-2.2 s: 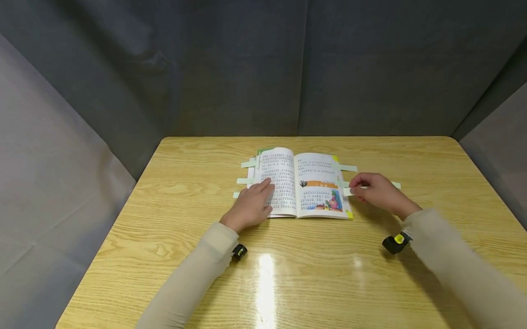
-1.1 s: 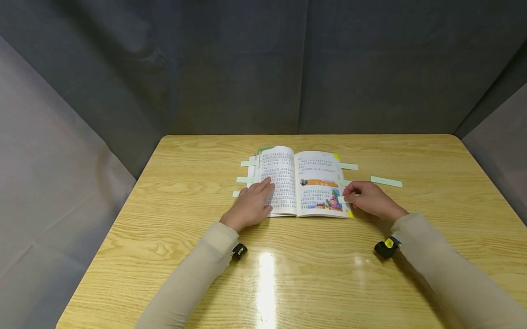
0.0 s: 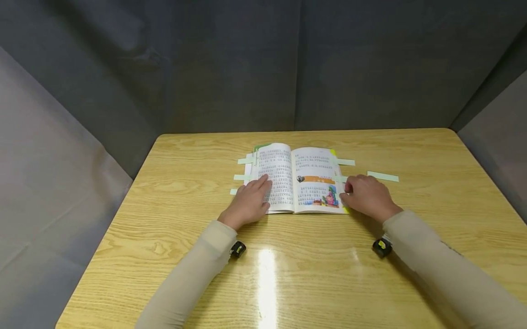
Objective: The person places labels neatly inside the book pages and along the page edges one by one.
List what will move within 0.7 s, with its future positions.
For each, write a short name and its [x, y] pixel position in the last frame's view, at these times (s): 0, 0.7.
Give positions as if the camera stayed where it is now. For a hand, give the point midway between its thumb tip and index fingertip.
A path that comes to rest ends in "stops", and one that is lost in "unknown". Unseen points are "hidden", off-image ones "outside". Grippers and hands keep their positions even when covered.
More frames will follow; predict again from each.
right hand: [351, 194] [344, 206]

